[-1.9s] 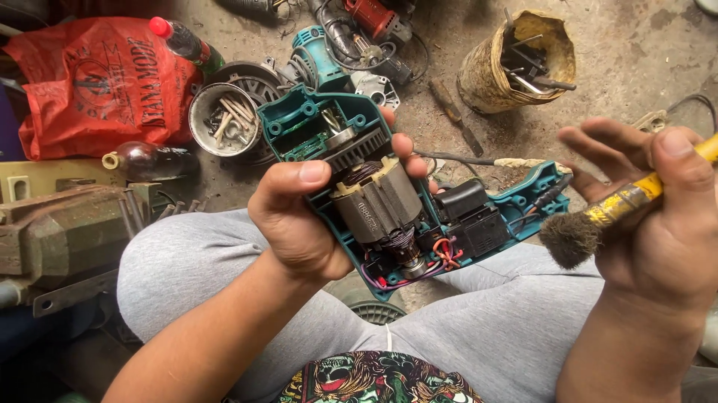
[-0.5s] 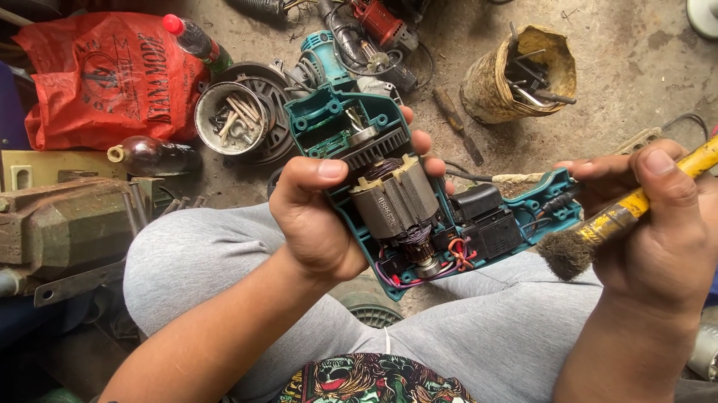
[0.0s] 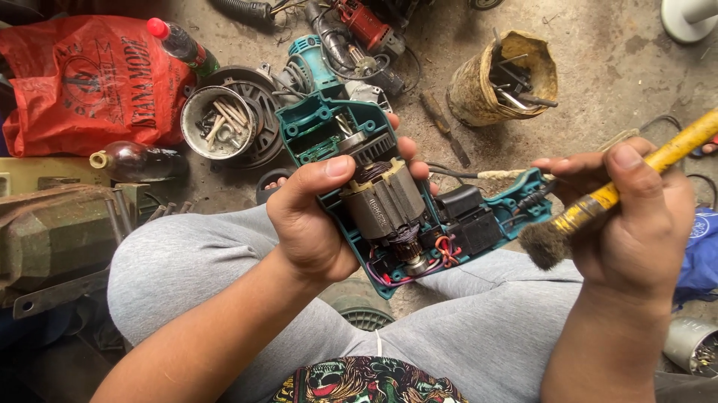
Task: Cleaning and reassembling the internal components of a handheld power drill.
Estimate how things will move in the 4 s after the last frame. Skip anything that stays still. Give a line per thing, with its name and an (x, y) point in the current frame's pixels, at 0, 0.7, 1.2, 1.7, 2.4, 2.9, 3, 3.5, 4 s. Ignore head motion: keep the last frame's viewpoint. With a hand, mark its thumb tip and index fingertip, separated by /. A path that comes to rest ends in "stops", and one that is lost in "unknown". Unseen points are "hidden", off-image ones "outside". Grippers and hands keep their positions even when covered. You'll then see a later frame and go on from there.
open teal drill body with motor: (384, 205) (381, 197) (320, 159) (347, 156) (367, 176) (379, 168) (379, 167) (305, 141) (228, 135)
yellow-handled paintbrush: (611, 195) (529, 316) hidden hidden (710, 331) (550, 359) (560, 383) hidden (394, 178)
left hand: (343, 165)/(393, 114) (370, 178)/(371, 121) (278, 115)/(319, 84) (304, 136)/(317, 27) (325, 156)/(356, 47) (344, 142)/(366, 61) (347, 140)/(372, 66) (239, 108)/(299, 66) (132, 101)/(159, 94)
right hand: (628, 154)/(619, 176) (454, 276)/(496, 272) (541, 145)/(544, 125) (638, 114)/(644, 91) (635, 225)/outside (489, 276)/(491, 270) (502, 283)/(500, 290) (598, 128)/(636, 117) (421, 160)/(424, 160)

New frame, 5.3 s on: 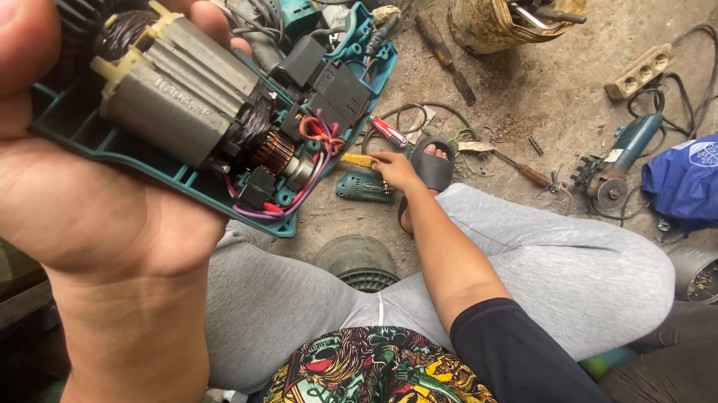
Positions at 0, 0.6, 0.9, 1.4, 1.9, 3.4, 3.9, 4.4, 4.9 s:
open teal drill body with motor: (185, 98) (189, 104) (212, 93) (224, 75) (306, 112) (417, 242) (426, 247) (425, 253) (429, 268)
yellow-handled paintbrush: (359, 160) hidden hidden hidden (324, 169) stops
drill chuck with spindle and gear: (387, 185) (387, 185) (386, 176) (384, 162) (491, 90) (553, 80) (503, 79) (543, 52) (557, 46)
left hand: (28, 34)/outside (29, 48)/outside (46, 66)/(98, 21) (97, 11)/outside (228, 26)/(293, 3) (379, 119)/(459, 172) (384, 107)/(472, 185) (388, 113)/(478, 186) (390, 124)/(487, 200)
right hand: (376, 164)/(371, 155) (392, 165)/(400, 165) (386, 172)/(398, 172) (384, 168)/(395, 174) (483, 83)/(494, 87) (550, 31)/(526, 11) (482, 77)/(476, 25) (567, 76)/(531, 2) (579, 80)/(540, 4)

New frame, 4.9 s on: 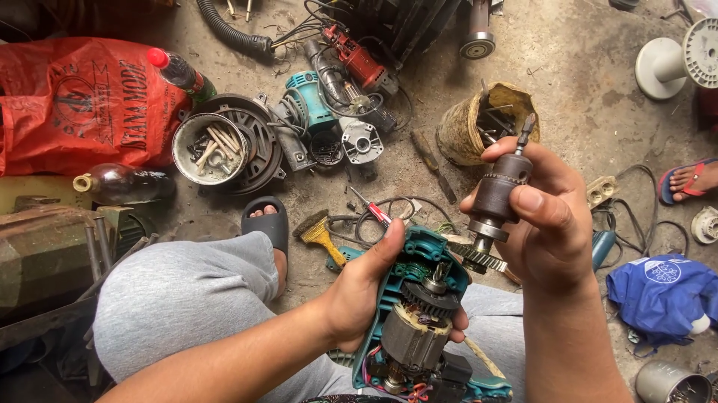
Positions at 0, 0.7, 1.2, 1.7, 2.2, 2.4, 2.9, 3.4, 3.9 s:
drill chuck with spindle and gear: (499, 195) (463, 202) (443, 205) (440, 203) (442, 201) (444, 201) (441, 207) stops
left hand: (388, 213)/(464, 281) (388, 207)/(460, 260) (392, 206)/(452, 259) (395, 216)/(456, 267) (407, 283)/(457, 255) (410, 282)/(455, 253) (419, 291)/(455, 273) (418, 298)/(451, 269) (418, 294)/(454, 278)
right hand: (525, 201)/(498, 145) (471, 216)/(467, 163) (444, 222)/(442, 170) (440, 216)/(435, 170) (441, 215)/(437, 169) (447, 212)/(441, 168) (440, 247)/(435, 174) (435, 246)/(432, 175) (441, 255)/(424, 197)

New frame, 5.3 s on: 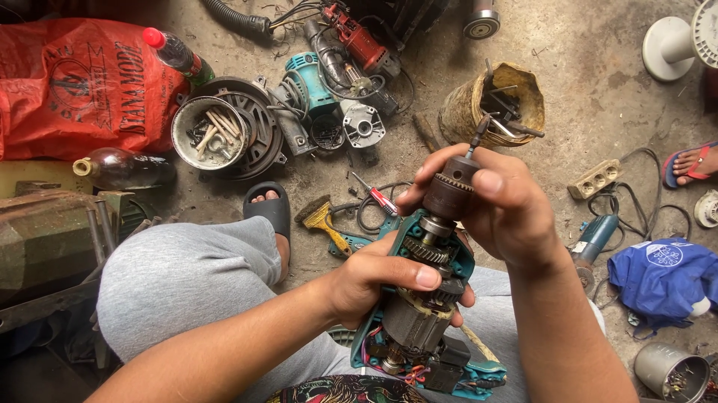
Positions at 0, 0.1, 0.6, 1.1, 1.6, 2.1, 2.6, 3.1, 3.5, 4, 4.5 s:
drill chuck with spindle and gear: (450, 193) (450, 194) (450, 193) (450, 193) (448, 189) (446, 187) (446, 184) (431, 173) (430, 175) (436, 187) (443, 189)
left hand: (422, 276)/(460, 267) (421, 275)/(460, 267) (422, 281)/(462, 269) (423, 285)/(463, 270) (420, 286)/(463, 267) (419, 287)/(464, 258) (401, 280)/(464, 244) (404, 266)/(456, 246) (412, 267)/(450, 256) (416, 282)/(459, 251) (413, 282)/(460, 258)
right hand: (474, 180)/(426, 175) (477, 172)/(425, 174) (474, 174)/(429, 175) (478, 168)/(429, 171) (475, 167)/(424, 165) (471, 171)/(416, 145) (487, 178)/(420, 148) (469, 278)/(406, 196) (453, 277)/(401, 198) (478, 213)/(419, 184) (471, 164)/(450, 160)

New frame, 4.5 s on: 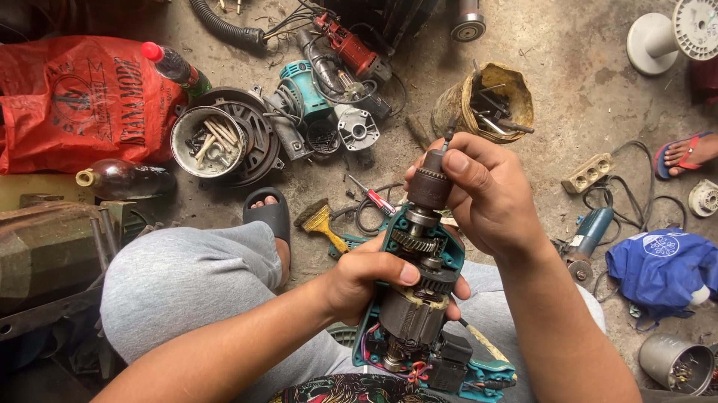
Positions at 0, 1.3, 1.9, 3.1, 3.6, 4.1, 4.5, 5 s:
left hand: (405, 276)/(451, 252) (409, 265)/(455, 249) (411, 262)/(454, 255) (411, 253)/(455, 262) (408, 249)/(454, 260) (409, 251)/(455, 263) (411, 255)/(457, 264) (409, 248)/(459, 263)
right hand: (455, 158)/(436, 156) (458, 163)/(429, 158) (465, 168)/(426, 163) (468, 162)/(421, 162) (458, 161)/(437, 165) (465, 167)/(427, 164) (462, 168)/(435, 167) (461, 171)/(434, 165)

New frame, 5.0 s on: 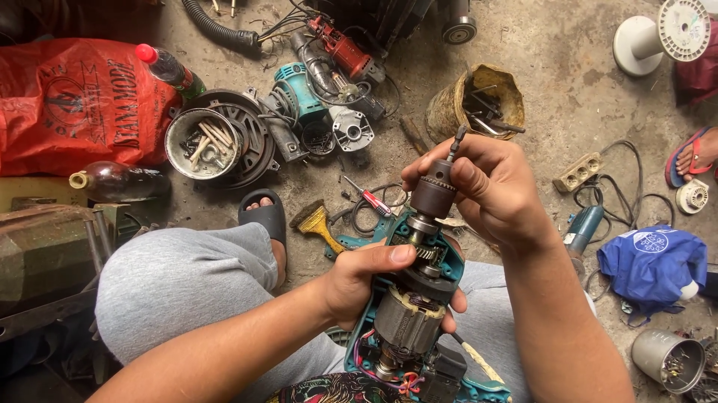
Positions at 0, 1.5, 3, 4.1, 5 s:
open teal drill body with motor: (408, 320) (409, 321) (409, 318) (403, 296) (358, 229)
drill chuck with spindle and gear: (433, 194) (436, 194) (438, 186) (398, 163) (319, 98)
left hand: (406, 249)/(456, 263) (403, 239)/(451, 263) (406, 232)/(453, 265) (340, 196)/(435, 218) (262, 157)/(384, 163)
right hand: (456, 171)/(430, 166) (459, 168)/(426, 169) (467, 159)/(427, 153) (506, 128)/(488, 150) (406, 270)/(407, 227)

